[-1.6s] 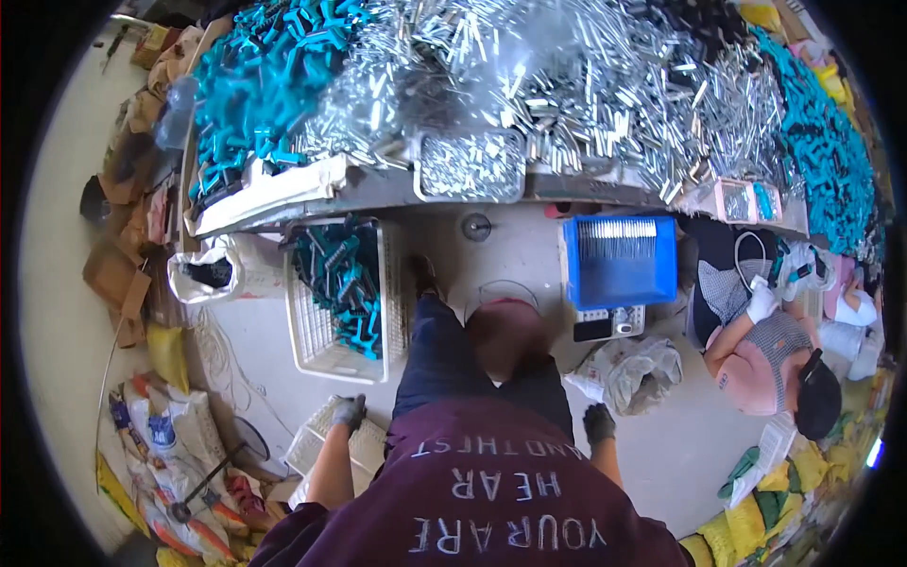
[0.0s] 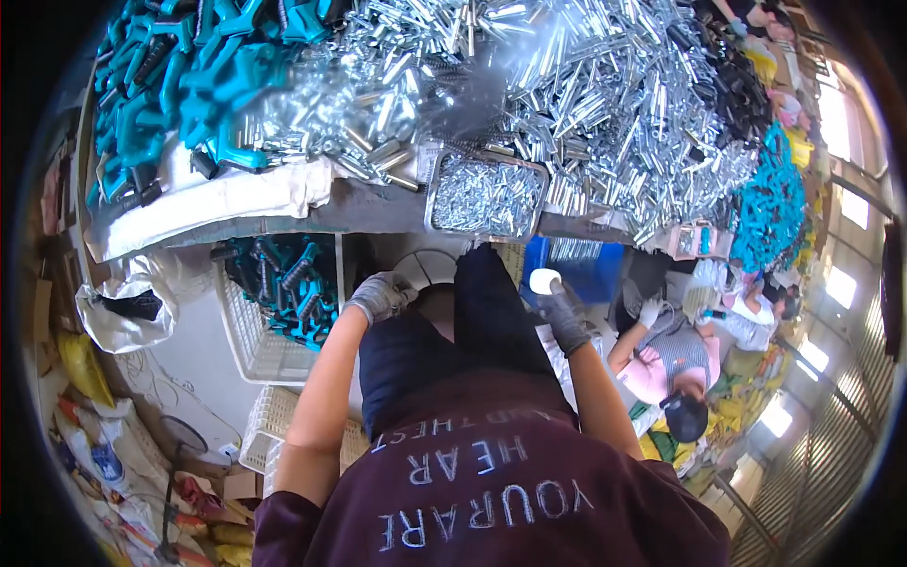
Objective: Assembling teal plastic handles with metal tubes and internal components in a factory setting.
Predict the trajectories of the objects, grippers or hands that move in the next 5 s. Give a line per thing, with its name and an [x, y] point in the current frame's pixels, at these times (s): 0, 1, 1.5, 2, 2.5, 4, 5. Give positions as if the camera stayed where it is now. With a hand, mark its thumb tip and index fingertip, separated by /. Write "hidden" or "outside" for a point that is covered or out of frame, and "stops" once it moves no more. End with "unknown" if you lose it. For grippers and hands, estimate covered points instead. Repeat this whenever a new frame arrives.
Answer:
small white roll: [546, 282] [499, 251] [514, 312] hidden hidden hidden hidden
steel barrel with side holes: hidden hidden hidden hidden hidden [499, 235] [454, 219]
left hand: [410, 299]/[406, 292] [355, 261]/[366, 253] [415, 236]/[420, 228] [423, 237]/[421, 224] [399, 197]/[399, 192] [505, 245]/[501, 225] [445, 224]/[448, 204]
right hand: [544, 280]/[535, 282] [498, 248]/[497, 240] [521, 316]/[512, 308] [546, 306]/[556, 303] [553, 191]/[563, 182] [579, 209]/[568, 201] [480, 219]/[478, 208]

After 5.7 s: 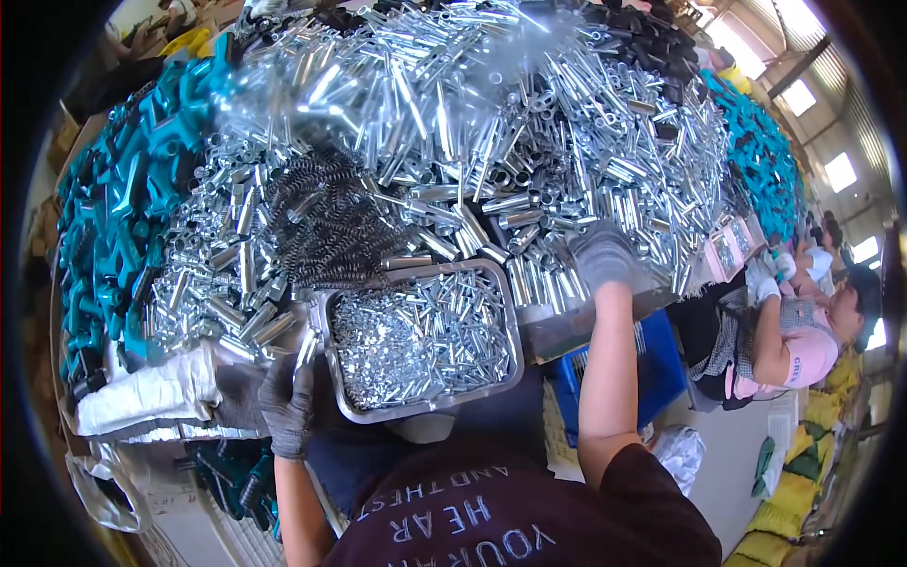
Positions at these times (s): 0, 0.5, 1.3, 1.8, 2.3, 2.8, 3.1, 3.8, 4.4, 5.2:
steel barrel with side holes: [308, 350] [382, 399] [282, 353] [267, 343] [269, 351] [464, 373] [404, 370] [386, 371] [396, 370] [402, 356]
steel plunger with thin pin: hidden hidden hidden hidden hidden [511, 339] [460, 343] [446, 313] [451, 303] [431, 324]
left hand: [304, 371]/[299, 359] [380, 422]/[368, 389] [273, 354]/[287, 366] [261, 354]/[274, 359] [279, 359]/[287, 361] [476, 397]/[461, 388] [426, 393]/[419, 386] [386, 391]/[378, 373] [395, 389]/[383, 370] [388, 383]/[391, 384]
right hand: [570, 232]/[593, 236] [436, 400]/[429, 368] [593, 364]/[593, 364] [563, 367]/[562, 371] [566, 380]/[568, 380] [508, 354]/[493, 347] [470, 328]/[457, 334] [458, 296]/[449, 293] [467, 283]/[455, 288] [437, 315]/[415, 308]

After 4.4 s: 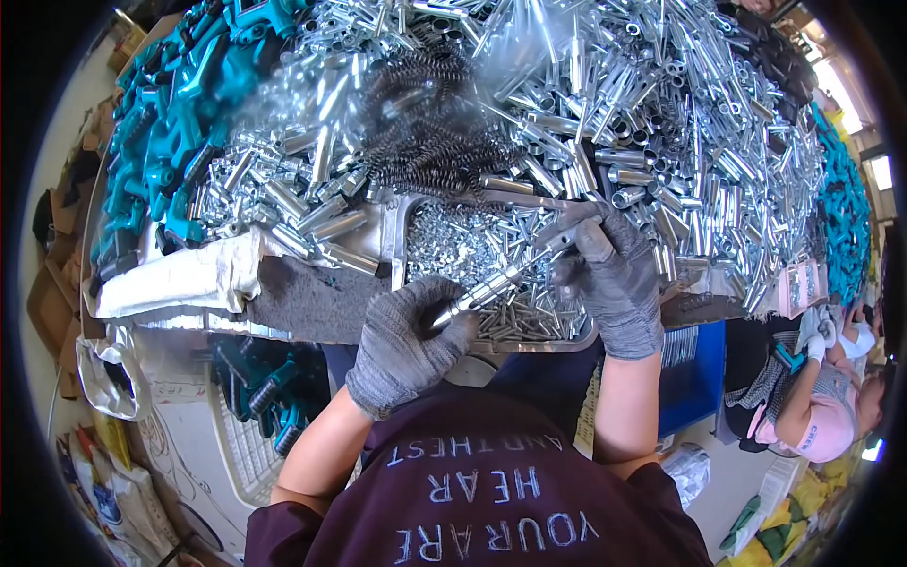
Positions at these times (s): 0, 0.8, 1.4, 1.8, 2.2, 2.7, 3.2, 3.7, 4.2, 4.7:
steel barrel with side holes: [473, 298] [488, 283] [400, 285] [404, 290] [403, 300] [387, 292] [458, 328] [474, 358] hidden hidden
steel plunger with thin pin: [558, 238] [529, 256] hidden hidden hidden hidden hidden hidden hidden hidden
teal plastic sleeve: hidden hidden hidden hidden hidden [407, 143] [570, 289] [541, 333] [495, 290] [497, 281]
left hand: [468, 318]/[457, 294] [466, 309]/[465, 311] [387, 300]/[394, 296] [384, 302]/[397, 299] [392, 311]/[400, 313] [375, 306]/[386, 299] [445, 344]/[435, 325] [481, 324]/[486, 331] [492, 323]/[486, 294] [492, 314]/[486, 286]
right hand: [584, 220]/[565, 224] [543, 246]/[512, 235] [528, 70]/[515, 78] [252, 105]/[251, 69] [252, 40]/[275, 17] [402, 116]/[428, 86] [603, 277]/[598, 259] [587, 317]/[556, 311] [556, 279]/[560, 271] [522, 294]/[529, 285]

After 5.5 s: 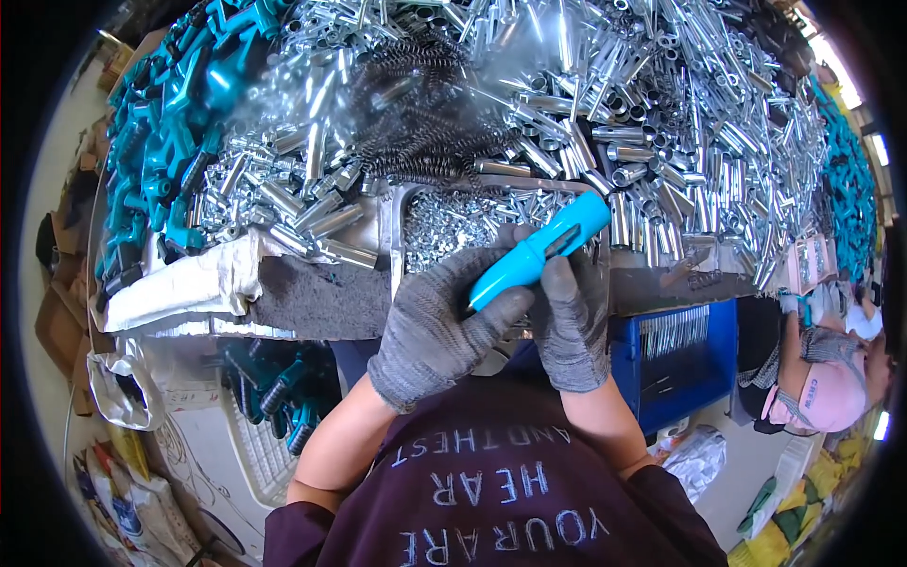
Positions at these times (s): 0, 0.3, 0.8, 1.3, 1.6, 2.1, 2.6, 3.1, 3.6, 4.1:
steel barrel with side holes: hidden [563, 328] [541, 365] [535, 365] [545, 367] [560, 371] [549, 382] hidden hidden hidden
teal plastic sleeve: [540, 252] [601, 233] [522, 270] [508, 276] [529, 268] [535, 268] [533, 270] [604, 241] [583, 242] [567, 263]
left hand: [516, 298]/[505, 256] [473, 276]/[472, 261] [480, 272]/[476, 254] [529, 287]/[513, 272] [487, 276]/[477, 259] [503, 276]/[495, 266] [520, 278]/[507, 264] [583, 324]/[576, 346] outside outside
right hand: [555, 258]/[524, 233] [635, 232]/[582, 217] [545, 266]/[506, 276] [538, 282]/[510, 237] [544, 273]/[526, 245] [566, 251]/[511, 265] [570, 255]/[501, 287] [634, 242]/[581, 230] [610, 259]/[548, 255] [602, 275]/[542, 263]

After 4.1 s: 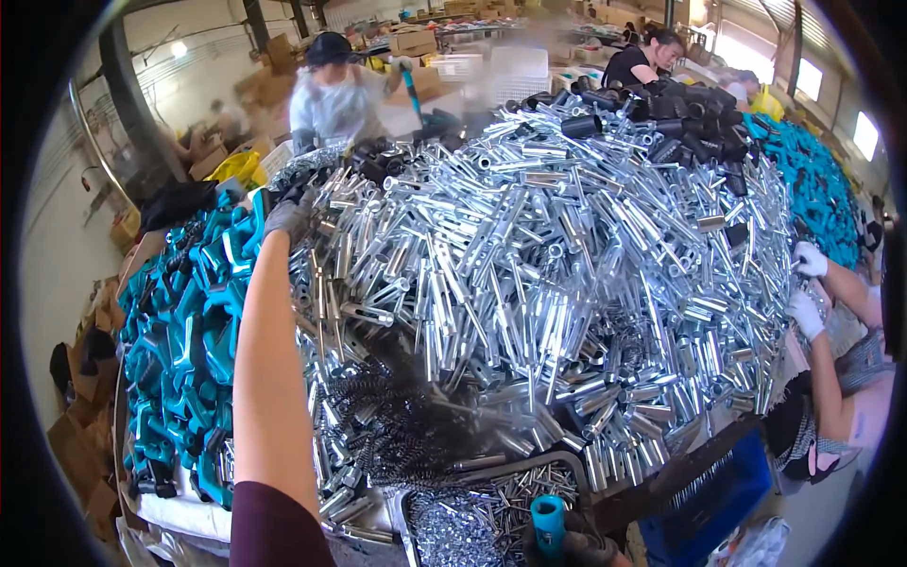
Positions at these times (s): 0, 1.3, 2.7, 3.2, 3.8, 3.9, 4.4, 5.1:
teal plastic sleeve: [547, 524] [551, 546] [489, 548] [503, 532] outside outside outside outside
black grip collar: hidden [544, 528] [484, 540] [498, 526] [490, 557] [494, 563] outside outside
teal and black pistol handle: hidden hidden hidden hidden [447, 503] [450, 498] [431, 503] [421, 511]
left hand: [313, 189]/[294, 195] [391, 446]/[380, 436] [317, 391]/[313, 379] [196, 331]/[178, 318] [454, 521]/[416, 466] [457, 516]/[420, 471] [444, 523]/[400, 477] [450, 537]/[406, 469]
right hand: [574, 534]/[529, 522] [541, 555]/[529, 528] outside/[485, 530] [494, 551]/[499, 515] outside/[496, 545] outside/[498, 552] outside outside

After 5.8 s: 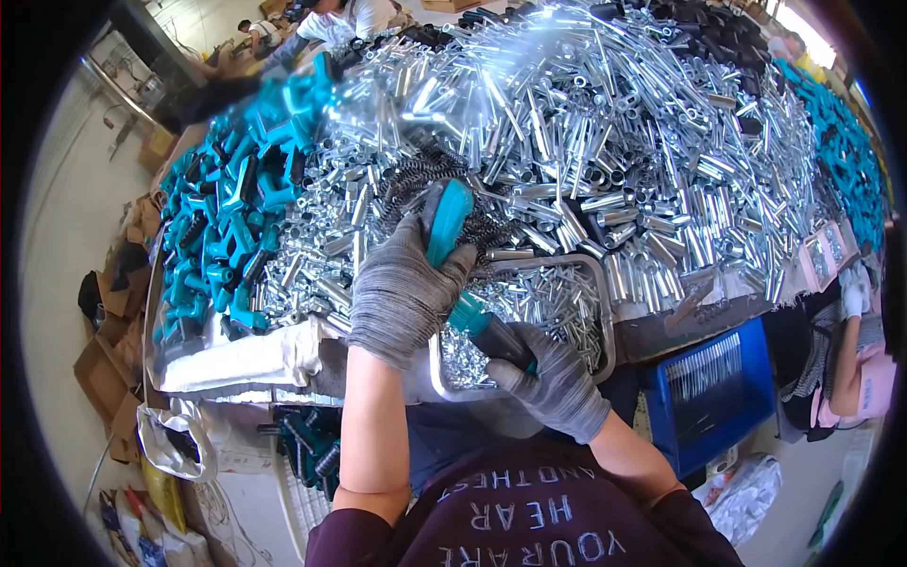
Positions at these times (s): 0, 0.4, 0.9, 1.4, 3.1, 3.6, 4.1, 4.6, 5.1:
steel barrel with side holes: [566, 430] [570, 429] hidden hidden hidden hidden hidden [522, 358] [521, 387]
teal plastic sleeve: [526, 364] [536, 398] [523, 408] [522, 397] [541, 355] [506, 411] [596, 328] [584, 357] [605, 377]
black grip collar: [503, 344] [513, 360] [501, 366] [505, 355] [530, 333] [501, 378] [608, 295] [636, 357] [657, 367]
teal and black pistol handle: [448, 238] [470, 233] [450, 289] [447, 269] [485, 223] [482, 245] [632, 198] [687, 346] [699, 349]
left hand: [470, 255]/[427, 227] [479, 290]/[452, 176] [455, 254]/[455, 250] [477, 259]/[461, 255] [488, 240]/[466, 197] [444, 304]/[492, 198] [354, 297]/[333, 245] [343, 332]/[334, 309] [490, 399]/[492, 374]
right hand: [489, 369]/[502, 330] [537, 365]/[492, 384] [516, 375]/[476, 387] [510, 375]/[487, 361] [510, 364]/[517, 330] [501, 446]/[487, 441] [572, 344]/[558, 343] [533, 371]/[522, 340] [536, 395]/[533, 372]

